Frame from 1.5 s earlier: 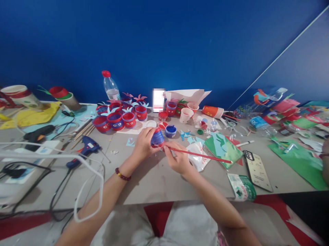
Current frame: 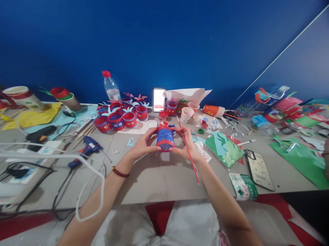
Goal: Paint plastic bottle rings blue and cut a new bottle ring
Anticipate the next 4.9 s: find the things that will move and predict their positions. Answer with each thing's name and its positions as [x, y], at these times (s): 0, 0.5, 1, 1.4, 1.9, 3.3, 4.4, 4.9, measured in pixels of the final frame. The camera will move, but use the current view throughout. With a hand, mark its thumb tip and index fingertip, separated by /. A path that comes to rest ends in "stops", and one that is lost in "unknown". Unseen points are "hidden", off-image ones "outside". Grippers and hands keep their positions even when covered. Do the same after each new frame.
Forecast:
blue-painted red plastic bottle ring: [165, 139] [166, 140] [161, 137] [160, 137] stops
long red paintbrush: [189, 152] [182, 151] [202, 148] [205, 138] [199, 136] [203, 144] [200, 147] [197, 150]
right hand: [168, 149]/[178, 134] [172, 150]/[172, 134] [185, 133]/[177, 128] [183, 130]/[183, 131] [177, 134]/[177, 137] [179, 136]/[177, 139] [175, 139]/[173, 141] [171, 144]/[168, 145]

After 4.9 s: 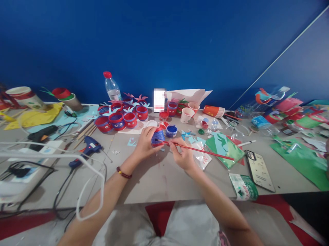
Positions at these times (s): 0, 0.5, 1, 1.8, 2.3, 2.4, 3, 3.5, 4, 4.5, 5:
long red paintbrush: [197, 150] [196, 150] [196, 152] [196, 158] [195, 157] [196, 154] [201, 150] [198, 148] [197, 147] [208, 142] [210, 143]
right hand: [171, 144]/[168, 145] [173, 140]/[171, 142] [169, 145]/[167, 147] [171, 145]/[169, 147] [168, 147]/[165, 148] [170, 145]/[167, 148] [172, 144]/[170, 145] [175, 140]/[173, 143] [170, 143]/[168, 145] [181, 138]/[179, 139] [183, 136]/[180, 139]

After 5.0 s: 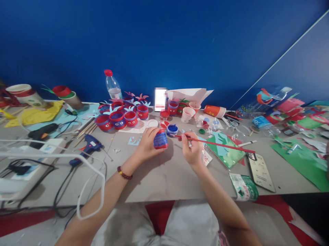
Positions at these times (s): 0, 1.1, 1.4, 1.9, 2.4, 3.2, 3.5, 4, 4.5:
blue-painted red plastic bottle ring: [160, 140] [161, 142] [162, 141] [161, 140] [159, 137] [164, 140] [165, 140] [167, 142] [165, 144]
long red paintbrush: [211, 143] [208, 142] [206, 140] [204, 139] [211, 140] [185, 152] [185, 150] [180, 153] [179, 154]
left hand: [166, 147]/[164, 131] [166, 147]/[165, 131] [166, 147]/[165, 131] [166, 147]/[164, 130] [165, 144]/[161, 128] [162, 146]/[162, 129] [164, 149]/[164, 128] [165, 152]/[166, 130] [165, 155]/[167, 134]
right hand: [183, 136]/[181, 138] [181, 137]/[180, 138] [180, 136]/[178, 138] [181, 137]/[180, 137] [185, 134]/[183, 136] [165, 153]/[172, 133] [167, 150]/[173, 133] [169, 152]/[169, 136] [167, 154]/[166, 137]

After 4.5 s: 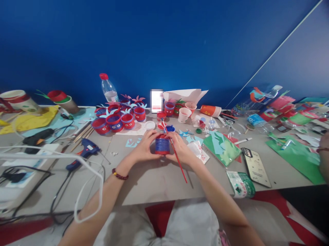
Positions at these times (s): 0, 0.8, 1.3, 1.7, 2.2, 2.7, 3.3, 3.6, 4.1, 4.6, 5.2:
blue-painted red plastic bottle ring: [162, 145] [157, 138] [157, 140] [156, 141] [157, 141] [157, 141] [158, 141] [157, 139] [155, 138] stops
long red paintbrush: [176, 154] [198, 144] [193, 138] [199, 137] [195, 158] [197, 149] [194, 160] [191, 154] [196, 149] [194, 156] [195, 152]
left hand: [162, 156]/[164, 135] [159, 146]/[157, 128] [160, 146]/[158, 130] [160, 147]/[159, 131] [160, 147]/[160, 132] [160, 147]/[160, 131] [161, 146]/[159, 131] [160, 145]/[158, 130] [159, 144]/[156, 129] [160, 144]/[157, 129] [159, 142]/[156, 128]
right hand: [164, 155]/[163, 138] [180, 133]/[174, 132] [176, 134]/[171, 137] [179, 132]/[175, 136] [170, 145]/[165, 148] [171, 142]/[167, 145] [167, 148]/[163, 151] [166, 147]/[162, 149] [174, 140]/[170, 143] [166, 148]/[162, 152] [173, 143]/[169, 147]

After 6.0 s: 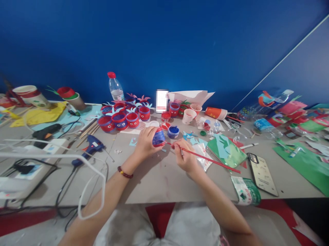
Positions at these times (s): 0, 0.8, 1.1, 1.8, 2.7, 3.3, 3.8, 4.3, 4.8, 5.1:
long red paintbrush: [202, 156] [205, 158] [205, 155] [207, 157] [204, 157] [200, 153] [200, 157] [199, 158] [202, 150] [197, 149]

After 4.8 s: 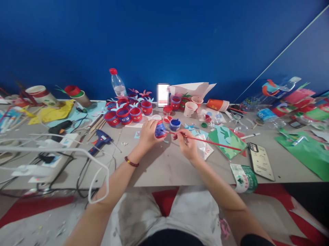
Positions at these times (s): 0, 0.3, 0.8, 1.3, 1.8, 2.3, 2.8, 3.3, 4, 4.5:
long red paintbrush: [202, 140] [197, 139] [200, 140] [204, 140] [198, 140] [197, 139] [199, 139] [204, 136] [209, 133] [202, 153]
left hand: [164, 135]/[161, 122] [165, 136]/[163, 123] [166, 138]/[164, 124] [164, 137]/[163, 124] [163, 136]/[163, 123] [163, 136]/[162, 123] [164, 136]/[162, 123] [166, 140]/[165, 124] stops
right hand: [178, 134]/[176, 136] [174, 135]/[173, 136] [177, 135]/[175, 136] [181, 132]/[178, 134] [176, 135]/[173, 136] [174, 136]/[172, 137] [176, 135]/[174, 137] [182, 131]/[179, 133] [187, 127]/[184, 131] [177, 138]/[174, 138]

